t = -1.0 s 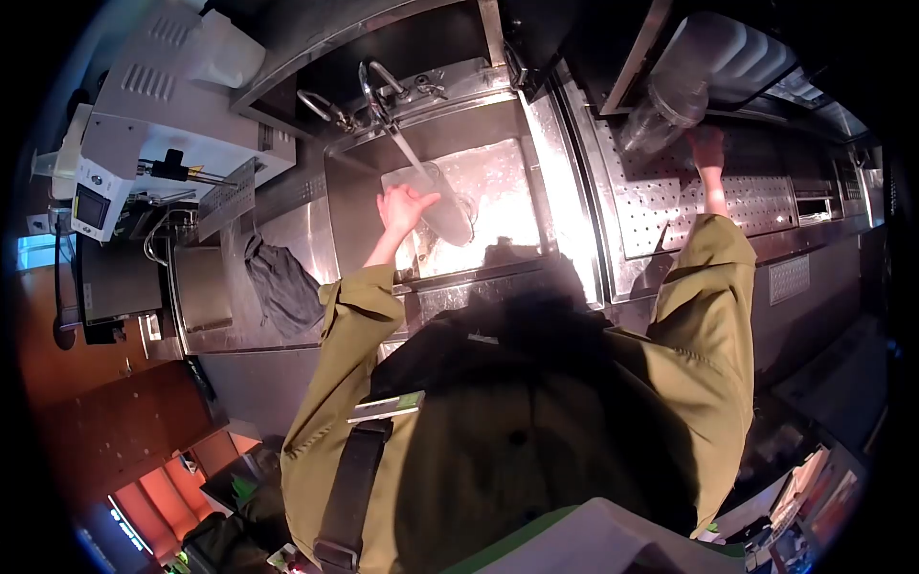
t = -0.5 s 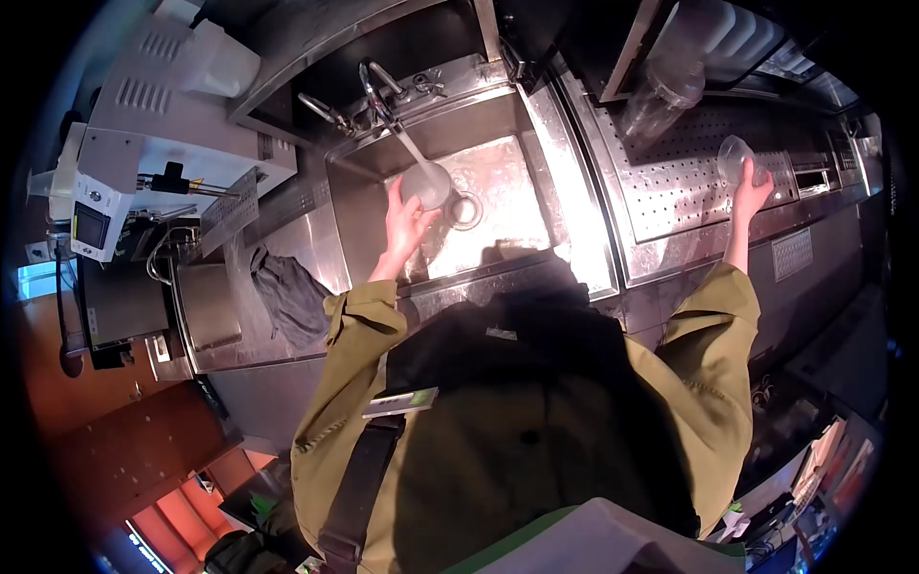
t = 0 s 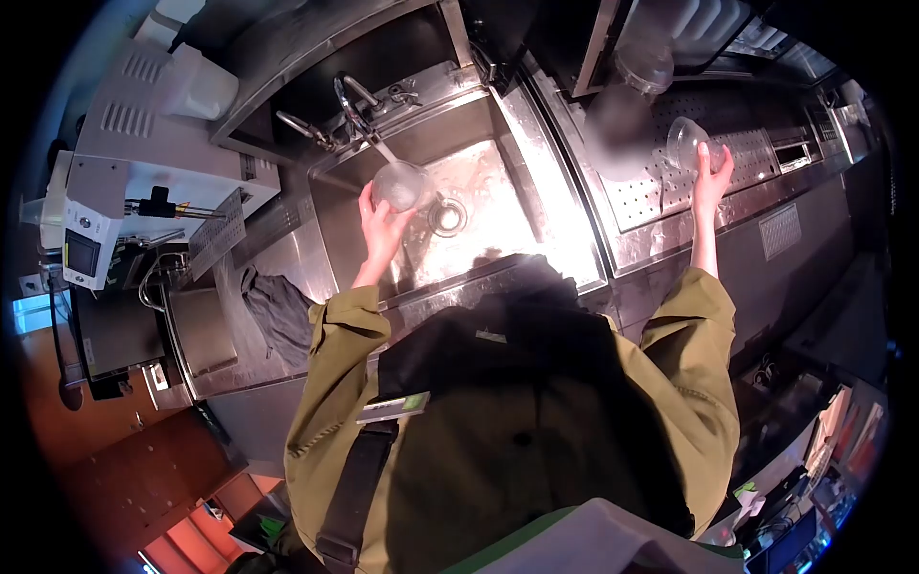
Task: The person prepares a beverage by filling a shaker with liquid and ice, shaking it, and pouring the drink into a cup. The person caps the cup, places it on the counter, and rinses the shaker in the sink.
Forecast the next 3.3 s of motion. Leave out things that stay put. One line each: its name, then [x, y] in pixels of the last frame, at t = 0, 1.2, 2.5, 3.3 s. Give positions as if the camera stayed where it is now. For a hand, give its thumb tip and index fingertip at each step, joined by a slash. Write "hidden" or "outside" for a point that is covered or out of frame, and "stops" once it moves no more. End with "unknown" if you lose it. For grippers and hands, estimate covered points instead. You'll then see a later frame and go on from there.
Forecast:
translucent plastic shaker cup: [402, 187] [422, 190] [691, 154] [658, 120]
clear domed shaker lid: [691, 145] [544, 166] [737, 127] [704, 78]
left hand: [412, 211]/[393, 214] [383, 199]/[380, 213] [451, 164]/[454, 164] [392, 258]/[371, 248]
right hand: [700, 144]/[725, 145] [556, 159]/[568, 131] [698, 132]/[758, 146] [432, 122]/[431, 98]

